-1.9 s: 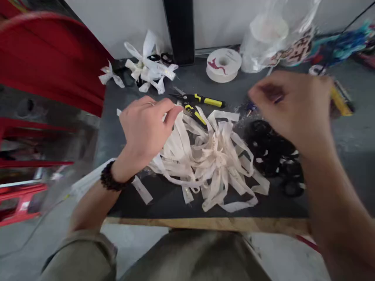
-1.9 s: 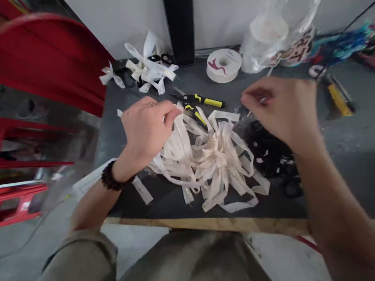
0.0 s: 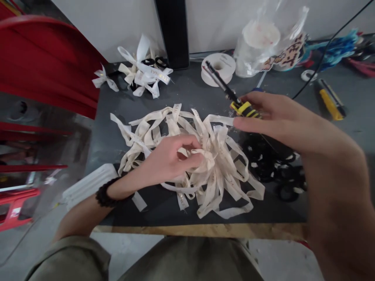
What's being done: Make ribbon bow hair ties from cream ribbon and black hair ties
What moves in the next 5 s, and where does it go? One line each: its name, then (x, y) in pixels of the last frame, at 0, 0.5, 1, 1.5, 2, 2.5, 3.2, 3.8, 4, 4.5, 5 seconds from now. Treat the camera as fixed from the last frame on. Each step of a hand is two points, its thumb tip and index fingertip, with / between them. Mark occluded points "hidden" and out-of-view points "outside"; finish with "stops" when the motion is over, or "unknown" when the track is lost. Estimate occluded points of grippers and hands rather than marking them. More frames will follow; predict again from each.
yellow and black snips: hidden hidden hidden (214, 192) (215, 194) (213, 202) (211, 201) (213, 200) (214, 197) (210, 197) (210, 202)
cream ribbon bow: (205, 160) (181, 136) (184, 146) (185, 155) (186, 162) (184, 161) (184, 163) (185, 165) (184, 162) (185, 168) (185, 177)
left hand: (206, 154)/(197, 157) (181, 128)/(176, 129) (193, 133)/(194, 139) (198, 151)/(194, 152) (198, 160)/(196, 157) (194, 159)/(196, 146) (200, 162)/(198, 145) (199, 168)/(199, 147) (199, 162)/(197, 143) (200, 170)/(199, 143) (196, 179)/(202, 154)

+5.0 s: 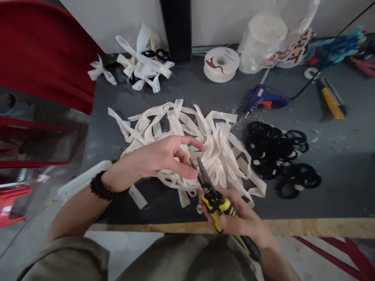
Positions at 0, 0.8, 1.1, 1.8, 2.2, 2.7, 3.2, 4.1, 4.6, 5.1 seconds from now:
yellow and black snips: (214, 200) (214, 198) (215, 200) (213, 203) (214, 202) (237, 181) (224, 116) (195, 102) stops
cream ribbon bow: (187, 175) (187, 178) (187, 177) (187, 179) (187, 179) (180, 150) (182, 148) (190, 147) (203, 149) (208, 153)
left hand: (201, 177)/(205, 152) (200, 178)/(207, 152) (199, 177)/(207, 151) (200, 180)/(208, 154) (199, 179)/(207, 152) (192, 138)/(192, 124) (190, 129)/(185, 130) (196, 143)/(192, 137) (194, 127)/(201, 134) (204, 144)/(198, 144)
right hand: (217, 218)/(207, 192) (220, 213)/(203, 210) (218, 221)/(202, 204) (215, 227)/(201, 208) (215, 223)/(201, 216) (240, 195)/(216, 182) (212, 128)/(228, 115) (194, 129)/(192, 137) (212, 137)/(217, 136) (222, 143)/(224, 141)

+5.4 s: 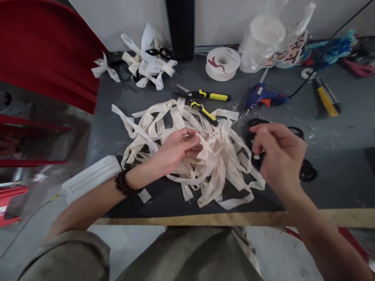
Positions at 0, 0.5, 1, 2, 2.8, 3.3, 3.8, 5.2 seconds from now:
cream ribbon bow: (205, 148) (206, 148) (208, 147) (208, 149) (208, 149) (207, 153) stops
black hair tie: hidden (259, 125) (237, 141) (222, 152) (222, 153) (221, 157) (219, 161) (219, 161)
left hand: (205, 137)/(197, 138) (205, 136)/(200, 139) (210, 145)/(204, 141) (213, 147)/(204, 145) (212, 148)/(206, 144) (213, 151)/(208, 145) (210, 155)/(209, 146) (207, 157)/(207, 141)
right hand: (257, 127)/(249, 132) (267, 124)/(269, 118) (234, 134)/(234, 132) (210, 148)/(213, 136) (209, 149)/(212, 140) (210, 152)/(212, 148) (208, 156)/(209, 150) (210, 152)/(211, 149)

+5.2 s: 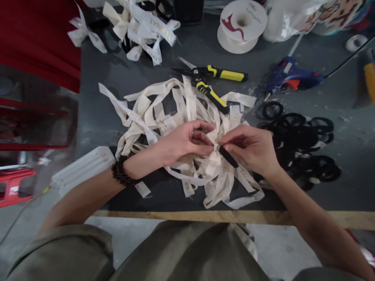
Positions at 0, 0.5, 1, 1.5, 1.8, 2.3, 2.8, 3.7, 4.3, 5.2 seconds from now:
cream ribbon bow: (215, 150) (215, 151) (213, 149) (212, 149) (211, 149) (211, 151) (215, 145) (216, 139) (224, 134) (224, 139)
black hair tie: (229, 157) (229, 159) (227, 162) (225, 164) (224, 163) (224, 165) (222, 161) (221, 155) (223, 151) (217, 157)
left hand: (215, 152)/(215, 132) (218, 154)/(217, 134) (218, 159)/(218, 136) (218, 165)/(217, 139) (218, 165)/(218, 141) (217, 167)/(218, 143) (217, 156)/(214, 136) (221, 142)/(212, 131) (217, 141)/(222, 137) (219, 150)/(217, 141)
right hand: (219, 146)/(220, 143) (218, 147)/(218, 147) (214, 154)/(217, 150) (212, 154)/(217, 153) (212, 153)/(217, 153) (211, 155)/(216, 155) (214, 150)/(219, 147) (219, 145)/(223, 143) (224, 138)/(227, 135) (222, 145)/(225, 148)

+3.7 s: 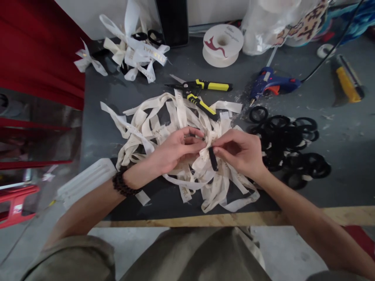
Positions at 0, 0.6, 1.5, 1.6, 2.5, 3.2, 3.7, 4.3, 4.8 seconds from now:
cream ribbon bow: (207, 144) (213, 139) (214, 144) (214, 143) (208, 140) (210, 145) (212, 146) (217, 141) (211, 142)
black hair tie: (213, 159) (213, 155) (209, 161) (207, 160) (199, 155) (202, 162) (205, 163) (209, 159) (208, 163)
left hand: (211, 147)/(203, 137) (207, 147)/(212, 142) (210, 155)/(208, 146) (209, 153)/(208, 145) (211, 152)/(200, 139) (209, 160)/(202, 139) (212, 163)/(205, 141) (204, 155)/(209, 145) (216, 154)/(208, 152)
right hand: (210, 150)/(214, 147) (214, 143)/(217, 140) (212, 149)/(216, 152) (213, 148)/(217, 149) (216, 149)/(212, 140) (211, 149)/(218, 147) (212, 153)/(217, 151) (218, 144)/(224, 147) (211, 147)/(217, 149)

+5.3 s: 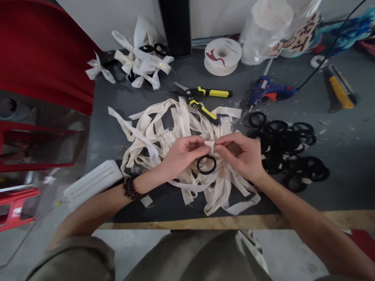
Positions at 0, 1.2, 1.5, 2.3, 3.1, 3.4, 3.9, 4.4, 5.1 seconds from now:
left hand: (214, 150)/(209, 149) (214, 153)/(208, 154) (213, 151)/(208, 154) (214, 152)/(205, 155) (211, 151)/(203, 155) (212, 151)/(204, 156) (212, 151)/(205, 153) stops
right hand: (216, 147)/(215, 145) (212, 155)/(216, 154) (213, 153)/(218, 153) (214, 150)/(213, 149) (213, 152)/(211, 152) (213, 154)/(213, 154) (210, 153)/(214, 153) (212, 156)/(217, 157) (213, 153)/(216, 154)

